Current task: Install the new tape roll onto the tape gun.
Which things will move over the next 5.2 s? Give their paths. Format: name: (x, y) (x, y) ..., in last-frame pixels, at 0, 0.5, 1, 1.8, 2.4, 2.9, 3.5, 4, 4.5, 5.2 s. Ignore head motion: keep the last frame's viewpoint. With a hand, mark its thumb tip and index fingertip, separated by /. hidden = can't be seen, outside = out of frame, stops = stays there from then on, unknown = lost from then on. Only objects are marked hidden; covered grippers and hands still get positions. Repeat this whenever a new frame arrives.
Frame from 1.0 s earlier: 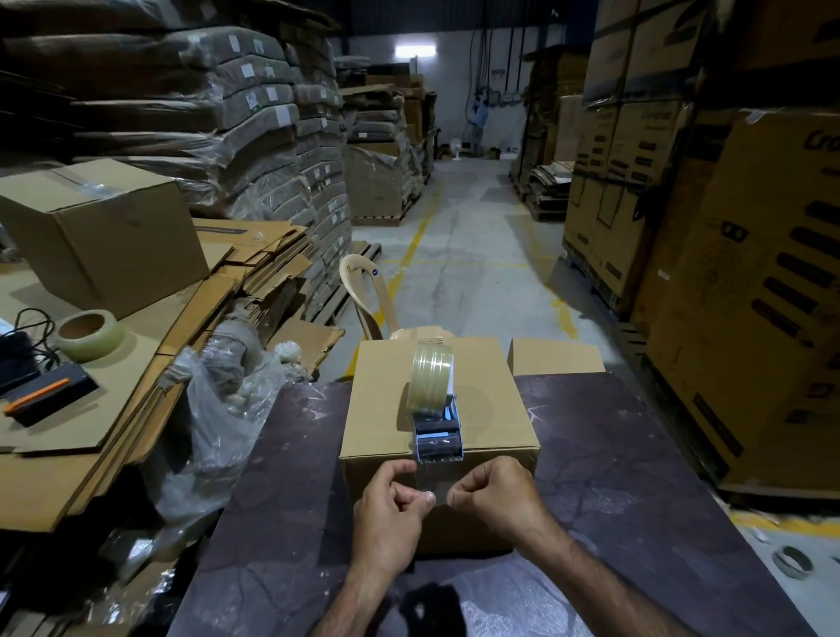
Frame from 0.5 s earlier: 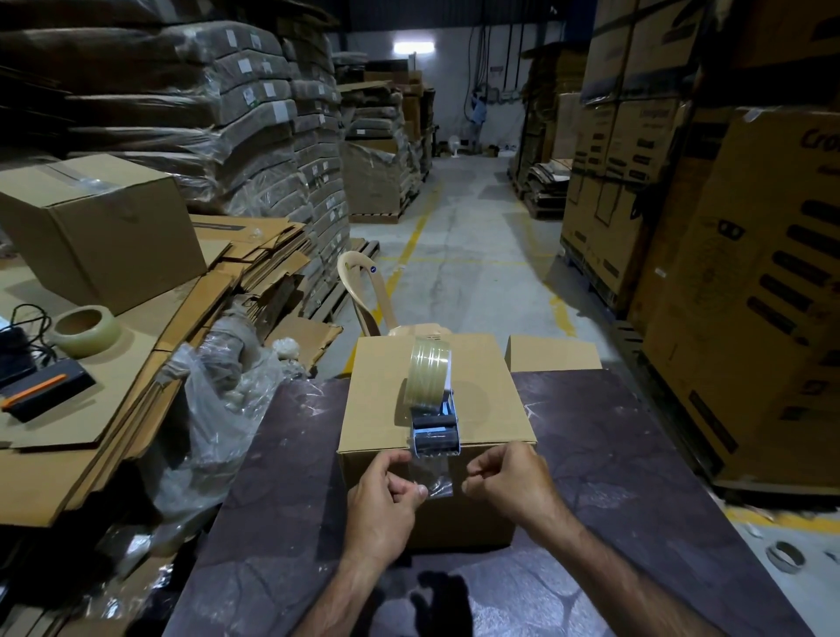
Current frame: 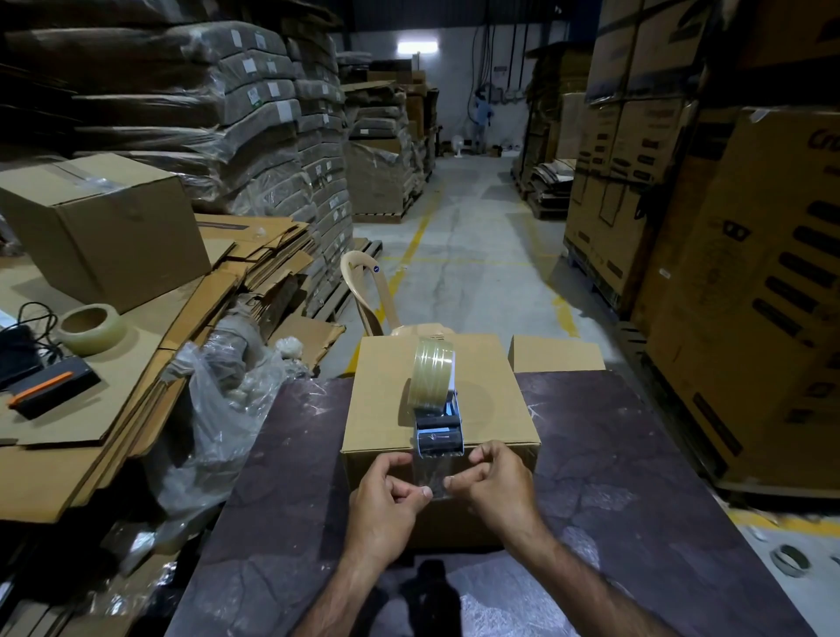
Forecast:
blue tape gun with clear tape roll: (436, 399) (435, 398) (435, 397) (435, 397) (434, 396) (435, 397) (436, 399) (435, 399) (436, 402) (492, 399)
left hand: (431, 490)/(417, 461) (430, 491)/(415, 461) (431, 492)/(417, 464) (421, 512)/(413, 495) (406, 412)/(416, 378) (411, 410)/(427, 388) (412, 415)/(427, 419) (415, 390)/(436, 382) (423, 389)/(426, 382) (465, 396)/(480, 382)
right hand: (444, 485)/(469, 467) (446, 489)/(465, 469) (446, 489)/(462, 468) (470, 494)/(487, 480) (478, 404)/(470, 394) (468, 409)/(450, 399) (460, 412)/(446, 400) (454, 405)/(445, 387) (463, 411)/(448, 394) (517, 402)/(515, 389)

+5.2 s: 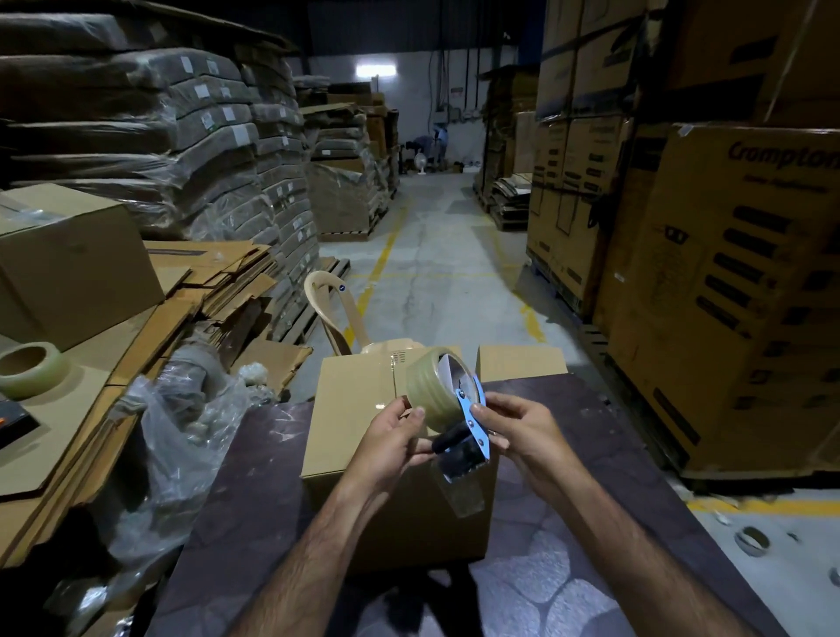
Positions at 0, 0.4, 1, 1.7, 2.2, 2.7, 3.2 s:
blue tape gun with clear tape roll: (450, 411) (531, 421) (589, 472) (566, 534) (562, 548) stops
left hand: (422, 410)/(437, 396) (508, 423)/(521, 409) (560, 474)/(573, 477) (538, 523)/(556, 534) (542, 534)/(560, 551) (548, 538)/(566, 554) (548, 529)/(565, 549)
right hand: (472, 413)/(471, 400) (561, 422)/(553, 415) (612, 477)/(615, 475) (584, 539)/(592, 536) (578, 550)/(582, 539) (577, 553)/(581, 540) (586, 547)/(591, 560)

